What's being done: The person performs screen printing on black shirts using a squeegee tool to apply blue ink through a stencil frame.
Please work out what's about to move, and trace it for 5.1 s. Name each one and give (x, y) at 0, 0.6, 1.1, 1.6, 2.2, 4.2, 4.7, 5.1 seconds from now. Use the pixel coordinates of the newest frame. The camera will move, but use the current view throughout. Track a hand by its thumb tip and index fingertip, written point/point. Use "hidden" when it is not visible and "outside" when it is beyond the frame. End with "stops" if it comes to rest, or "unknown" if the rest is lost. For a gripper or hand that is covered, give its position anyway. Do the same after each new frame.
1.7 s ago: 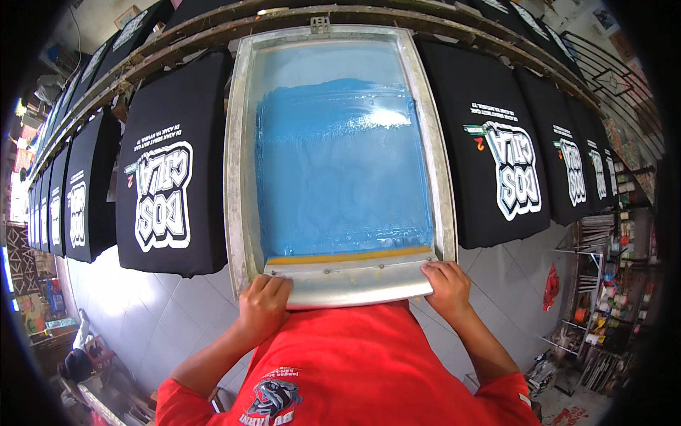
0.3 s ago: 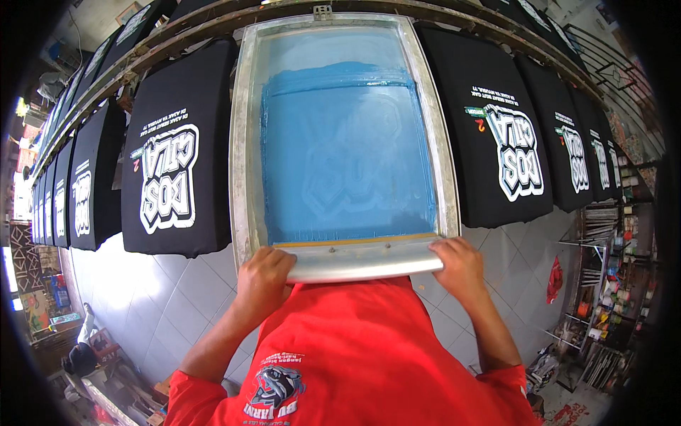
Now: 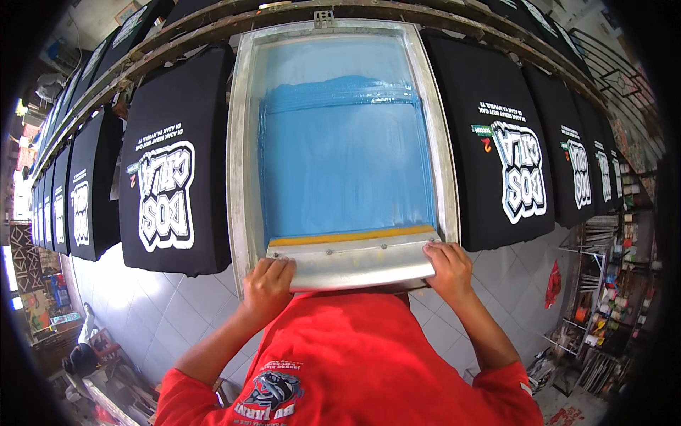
metal squeegee with yellow blade: (352, 260) (348, 96) (364, 214) (361, 275) (343, 220) (343, 220) (343, 220) (169, 272)
aluminium screen printing frame with blue mesh: (343, 149) (343, 149) (343, 149) (343, 149) (343, 153) (195, 165) (192, 167) (199, 161)
left hand: (283, 275)/(290, 264) (280, 109)/(278, 101) (280, 230)/(279, 215) (309, 300)/(304, 283) (241, 245)/(242, 257) (133, 246)/(138, 254) (122, 247)/(133, 246) (125, 253)/(133, 249)
right hand: (430, 256)/(429, 248) (409, 105)/(416, 93) (449, 211)/(454, 199) (422, 282)/(428, 268) (458, 232)/(451, 235) (260, 251)/(270, 256) (242, 260)/(261, 256) (210, 297)/(201, 281)

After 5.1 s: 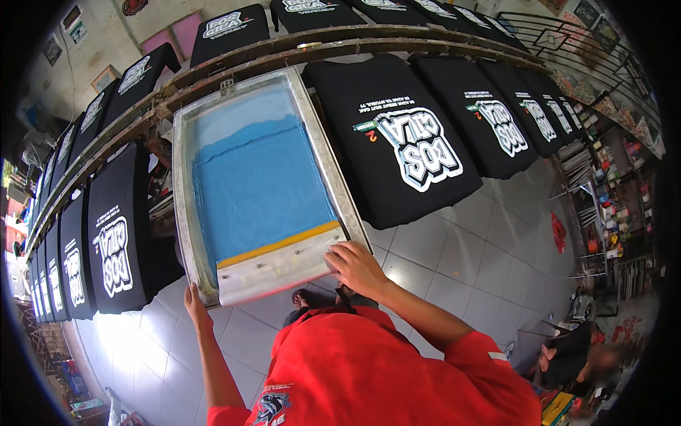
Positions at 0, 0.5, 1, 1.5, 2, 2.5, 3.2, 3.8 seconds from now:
metal squeegee with yellow blade: (283, 265) (274, 256) (275, 249) (266, 250) (244, 165) (249, 153) (266, 245) (272, 262)
left hand: (192, 283)/(197, 281) (201, 281)/(201, 279) (205, 283)/(204, 281) (215, 277)/(195, 252) (193, 192)/(193, 181) (206, 177)/(205, 165) (216, 268)/(214, 261) (219, 290)/(219, 276)
right hand: (335, 275)/(329, 255) (335, 252)/(329, 231) (334, 239)/(329, 216) (342, 237)/(333, 221) (308, 152)/(307, 140) (298, 142)/(297, 130) (326, 233)/(331, 221) (345, 248)/(335, 236)

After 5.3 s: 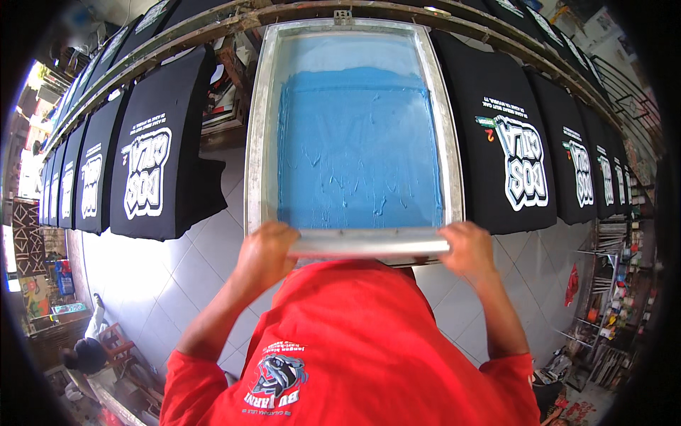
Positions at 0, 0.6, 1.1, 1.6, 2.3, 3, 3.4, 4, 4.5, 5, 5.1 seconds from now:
metal squeegee with yellow blade: (364, 244) (363, 248) (358, 215) (356, 84) (348, 230) (140, 238) stops
aluminium screen printing frame with blue mesh: (354, 134) (354, 134) (354, 134) (354, 134) (354, 134) (354, 133) (353, 136) (195, 170) (145, 179) (147, 169) (148, 168)
left hand: (290, 253)/(294, 237) (290, 262)/(297, 249) (291, 205)/(299, 191) (295, 87)/(293, 76) (292, 259)/(297, 246) (242, 220)/(240, 223) (234, 221)/(235, 233) (133, 266)/(145, 271) (114, 266)/(125, 269) (106, 241)/(113, 249) (107, 238)/(113, 249)
right hand: (442, 247)/(443, 231) (438, 251)/(437, 240) (436, 195)/(431, 184) (413, 87)/(423, 77) (425, 254)/(429, 247) (448, 229)/(452, 222) (459, 221)/(453, 228) (294, 268)/(299, 268) (206, 241)/(218, 244) (187, 238)/(198, 244) (186, 239)/(197, 246)

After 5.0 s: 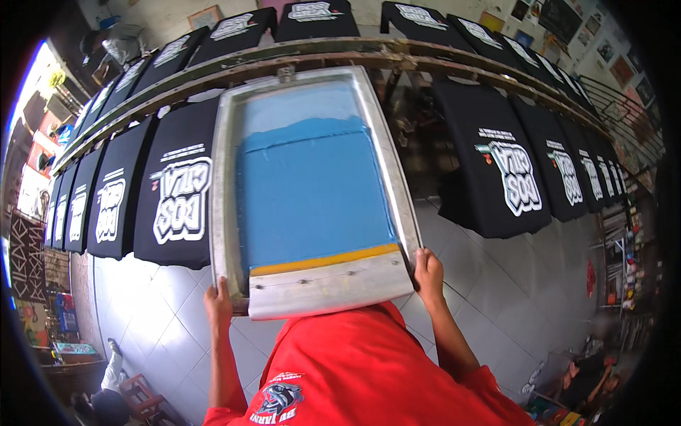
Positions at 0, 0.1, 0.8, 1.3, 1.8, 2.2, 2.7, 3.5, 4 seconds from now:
aluminium screen printing frame with blue mesh: (310, 183) (308, 183) (325, 169) (330, 173) (338, 170) (353, 152) stops
left hand: (219, 278)/(222, 289) (220, 274)/(223, 289) (237, 248)/(235, 263) (239, 249)/(236, 264) (205, 265)/(197, 262) (299, 348)/(299, 356) (394, 334)/(390, 338) (418, 328)/(415, 331) (416, 326)/(413, 329)
right hand: (419, 249)/(417, 257) (417, 250)/(415, 259) (430, 235)/(426, 243) (427, 237)/(423, 243) (426, 248)/(423, 258) (483, 293)/(484, 296) (485, 291)/(487, 291) (494, 279)/(493, 284) (491, 280)/(493, 283)

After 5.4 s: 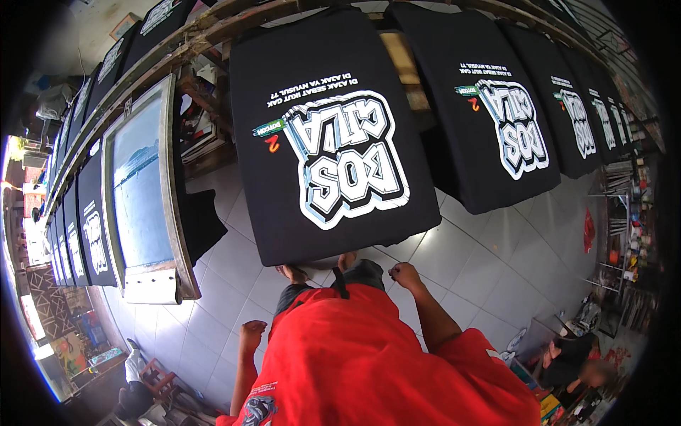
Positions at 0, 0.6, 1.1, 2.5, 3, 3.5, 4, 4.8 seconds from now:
metal squeegee with yellow blade: (151, 284) (151, 284) (151, 284) (151, 284) (151, 284) (151, 284) (154, 282) (137, 277)
aluminium screen printing frame with blue mesh: (142, 192) (142, 192) (142, 192) (150, 200) (155, 200) (148, 200) (166, 190) (169, 192)
left hand: (264, 325)/(265, 326) (269, 331)/(265, 333) (260, 334)/(262, 335) (129, 274)/(133, 269) (130, 271)/(136, 269) (124, 275)/(131, 270) (127, 274)/(132, 271) (130, 277)/(134, 275)
right hand: (388, 271)/(392, 274) (388, 270)/(393, 270) (382, 273)/(388, 276) (226, 255)/(229, 250) (224, 258)/(226, 266) (190, 289)/(192, 276) (191, 297)/(178, 283) (168, 286)/(166, 267)

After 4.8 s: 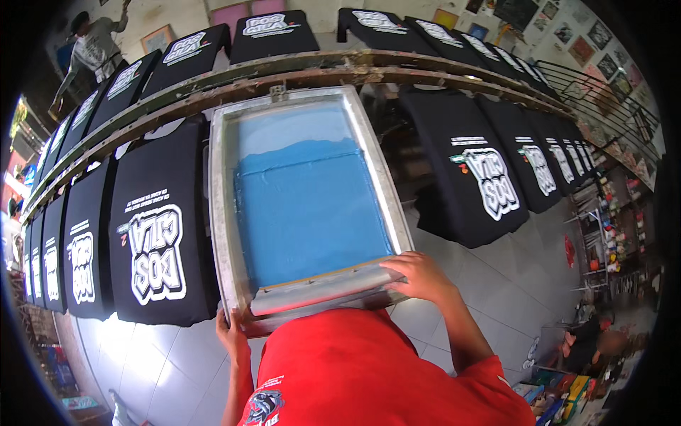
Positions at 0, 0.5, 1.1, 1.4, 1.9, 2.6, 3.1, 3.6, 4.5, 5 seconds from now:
metal squeegee with yellow blade: (328, 288) (327, 288) (331, 284) (316, 232) (294, 152) (302, 185) (327, 281) (330, 306) (329, 302) (307, 214)
left hand: (232, 309)/(233, 307) (233, 309)/(232, 305) (277, 308)/(275, 286) (249, 251)/(251, 239) (238, 170)/(241, 154) (247, 202)/(247, 191) (267, 299)/(266, 288) (272, 328)/(276, 312) (277, 329)/(279, 315) (254, 238)/(260, 225)
right hand: (387, 288)/(383, 266) (389, 291)/(387, 268) (390, 276)/(386, 259) (384, 221)/(383, 211) (346, 148)/(349, 139) (363, 184)/(366, 171) (387, 269)/(391, 261) (402, 293)/(395, 286) (398, 295)/(393, 288) (375, 210)/(366, 200)

